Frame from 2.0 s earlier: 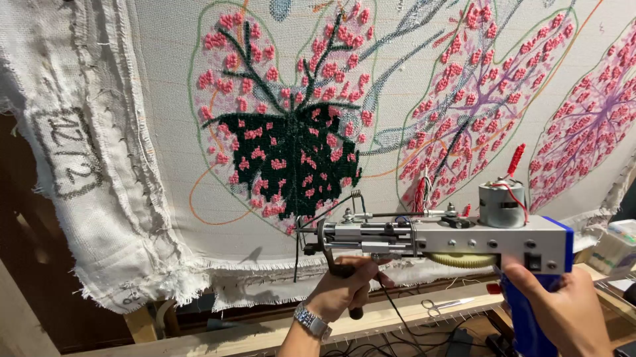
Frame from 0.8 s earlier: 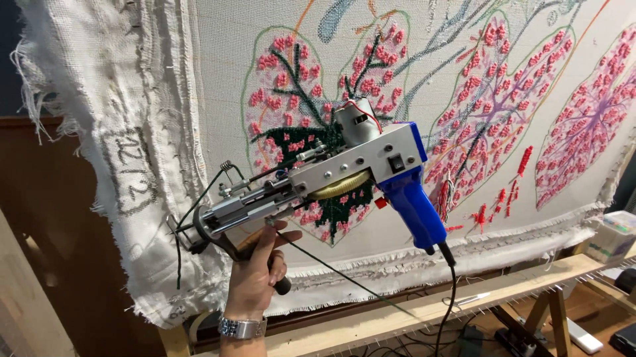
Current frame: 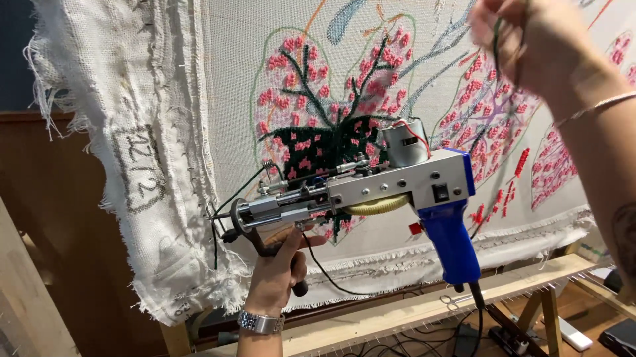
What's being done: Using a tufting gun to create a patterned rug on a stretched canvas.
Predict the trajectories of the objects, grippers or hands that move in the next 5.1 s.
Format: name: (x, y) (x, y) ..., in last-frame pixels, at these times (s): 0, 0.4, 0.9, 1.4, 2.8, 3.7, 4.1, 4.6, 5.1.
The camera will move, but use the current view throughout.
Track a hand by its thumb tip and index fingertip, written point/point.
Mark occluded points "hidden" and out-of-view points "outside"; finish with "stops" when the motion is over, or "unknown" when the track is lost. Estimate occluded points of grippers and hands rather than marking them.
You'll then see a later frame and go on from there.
silver and blue tufting gun: (378, 188) (386, 188) (423, 206) (450, 230) (531, 189) (506, 182) (469, 175) (468, 171) (476, 166)
dark green yarn strand: (502, 129) (312, 296) (332, 295) (348, 312) (415, 261) (414, 252) (406, 248) (417, 244) (409, 240)
left hand: (295, 229)/(312, 229) (299, 232)/(316, 232) (331, 236)/(346, 238) (359, 276)/(361, 285) (388, 237)/(380, 208) (381, 232)/(374, 202) (366, 216)/(356, 199) (365, 210)/(357, 196) (366, 204)/(360, 190)
right hand: (508, 2)/(490, 17) (453, 195)/(439, 194) (465, 238)/(442, 246) (490, 261)/(469, 272) (582, 243)/(546, 257) (545, 232)/(529, 247) (495, 244)/(484, 237) (494, 239)/(484, 236) (502, 230)/(490, 231)

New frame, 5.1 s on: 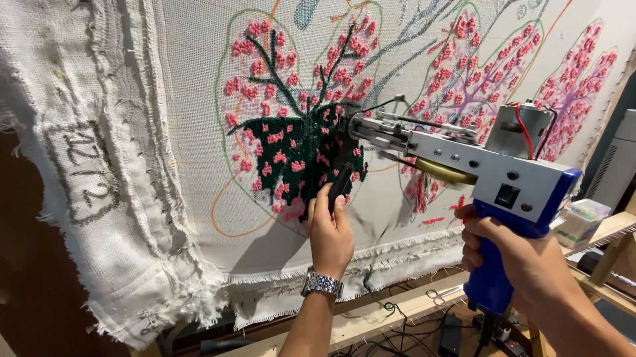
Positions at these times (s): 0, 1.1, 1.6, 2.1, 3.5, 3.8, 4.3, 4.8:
silver and blue tufting gun: (447, 155) (522, 181) (507, 180) (479, 167) (463, 150) (497, 160) (511, 170) (487, 166)
dark green yarn strand: (383, 233) (409, 258) (404, 259) (396, 259) (403, 221) (403, 252) (411, 265) (399, 262)
left hand: (339, 198)/(332, 184) (420, 215)/(424, 218) (423, 220)/(420, 217) (411, 208)/(403, 209) (396, 182)/(397, 168) (415, 195)/(422, 195) (425, 223)/(415, 226) (417, 221)/(406, 223)
right hand: (474, 219)/(462, 220) (563, 266)/(536, 249) (553, 265)/(532, 250) (519, 242)/(502, 229) (497, 219)/(485, 217) (537, 235)/(512, 219) (553, 249)/(526, 228) (530, 240)/(509, 223)

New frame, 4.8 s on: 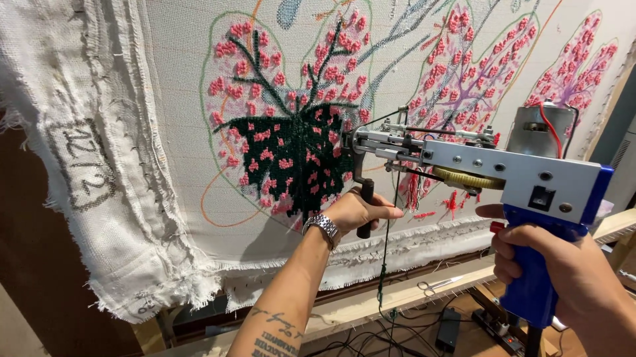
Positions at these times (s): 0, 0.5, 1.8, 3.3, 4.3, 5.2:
silver and blue tufting gun: (468, 161) (437, 148) (452, 153) (447, 156) (431, 152) (485, 185)
dark green yarn strand: (385, 253) (381, 244) (386, 238) (388, 253) (393, 243) (379, 248)
left hand: (402, 214)/(393, 216) (391, 189)/(389, 190) (390, 171)/(394, 165) (395, 194)/(392, 198) (380, 171)/(378, 171) (400, 192)/(405, 199)
right hand: (506, 231)/(490, 216) (465, 210)/(451, 205) (478, 222)/(459, 213) (481, 220)/(467, 212) (448, 216)/(439, 210) (504, 260)/(479, 240)

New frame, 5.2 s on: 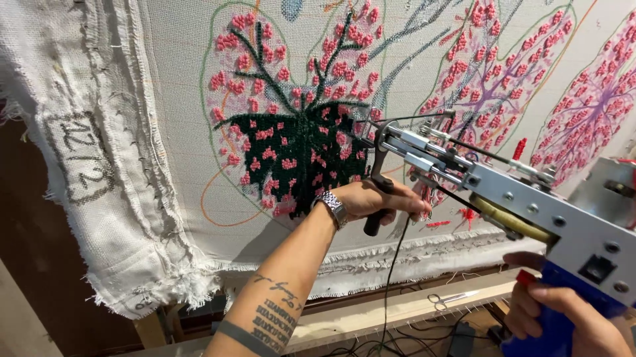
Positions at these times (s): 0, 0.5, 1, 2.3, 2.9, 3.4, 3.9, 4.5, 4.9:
silver and blue tufting gun: (520, 203) (510, 196) (493, 182) (493, 185) (447, 169) (444, 175) (449, 178) (458, 175) (488, 212)
dark green yarn strand: (392, 266) (403, 273) (402, 271) (412, 273) (399, 263) (388, 259) (399, 257) (400, 258) (421, 266)
left hand: (418, 206)/(424, 213) (420, 228)/(411, 230) (415, 223)/(412, 227) (416, 209)/(419, 209) (398, 190)/(394, 193) (390, 185)/(386, 190) (391, 182)/(389, 187) (397, 178)/(397, 178) (409, 206)/(421, 202)
right hand: (537, 291)/(508, 263) (541, 284)/(516, 259) (526, 270)/(507, 251) (530, 267)/(511, 250) (469, 250)/(456, 237) (457, 255)/(450, 245) (460, 255)/(450, 248) (470, 254)/(457, 244) (503, 296)/(480, 270)

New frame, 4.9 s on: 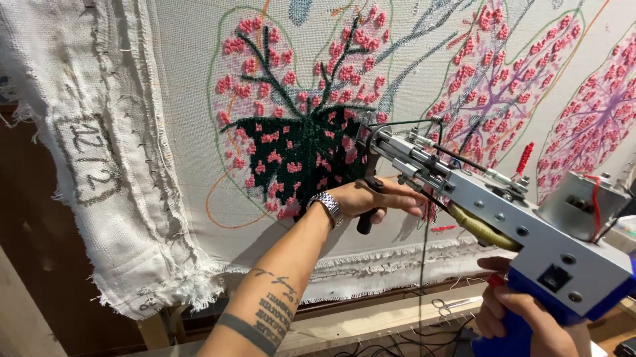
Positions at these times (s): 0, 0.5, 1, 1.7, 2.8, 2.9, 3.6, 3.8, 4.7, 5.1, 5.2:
silver and blue tufting gun: (490, 210) (526, 206) (576, 194) (586, 187) (433, 225) (436, 221) (456, 219) (461, 220) (428, 204) (445, 215) (454, 214)
dark green yarn strand: (423, 263) (437, 269) (477, 249) (497, 258) (352, 284) (351, 287) (358, 289) (359, 294) (357, 294) (362, 300) (366, 299)
left hand: (412, 205)/(423, 201) (436, 209)/(436, 214) (360, 159)/(362, 113) (382, 167)/(379, 110) (336, 249)/(343, 235) (339, 250)/(346, 236) (361, 256)/(361, 253) (363, 261)/(364, 262) (346, 243)/(350, 241) stops
right hand: (504, 293)/(482, 268) (551, 292)/(525, 262) (583, 281)/(549, 251) (595, 283)/(555, 248) (494, 291)/(448, 277) (509, 291)/(453, 267) (485, 259)/(460, 262) (490, 259)/(467, 259) (490, 264)/(472, 256) (482, 275)/(466, 279) (491, 276)/(476, 280)

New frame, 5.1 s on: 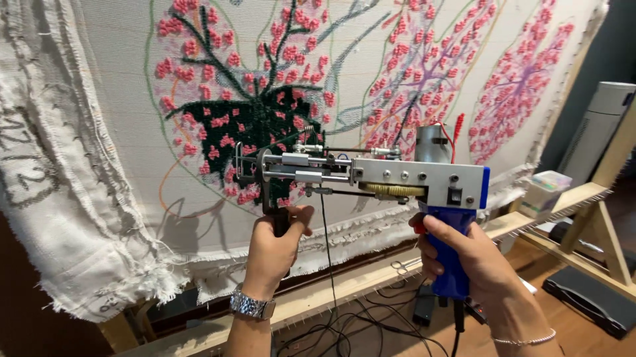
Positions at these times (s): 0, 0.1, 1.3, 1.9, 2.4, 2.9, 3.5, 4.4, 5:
silver and blue tufting gun: (396, 174) (402, 171) (429, 145) (396, 136) (387, 140) (390, 131) (423, 142) (429, 144) (400, 138)
dark green yarn strand: (330, 263) (334, 261) (365, 241) (359, 234) (351, 233) (354, 223) (393, 232) (371, 246) (367, 231)
left hand: (307, 213)/(310, 215) (305, 211)/(312, 214) (315, 213)/(309, 179) (300, 196)/(296, 167) (289, 189)/(288, 162) (287, 183)/(288, 157) (377, 176)/(352, 156) (384, 190)/(376, 186) (376, 182)/(366, 176)
right hand: (430, 220)/(418, 228) (438, 219)/(427, 227) (459, 207)/(453, 212) (422, 201)/(421, 201) (401, 205)/(401, 211) (403, 199)/(400, 201) (444, 215)/(431, 203) (464, 218)/(454, 208) (428, 203)/(420, 198)

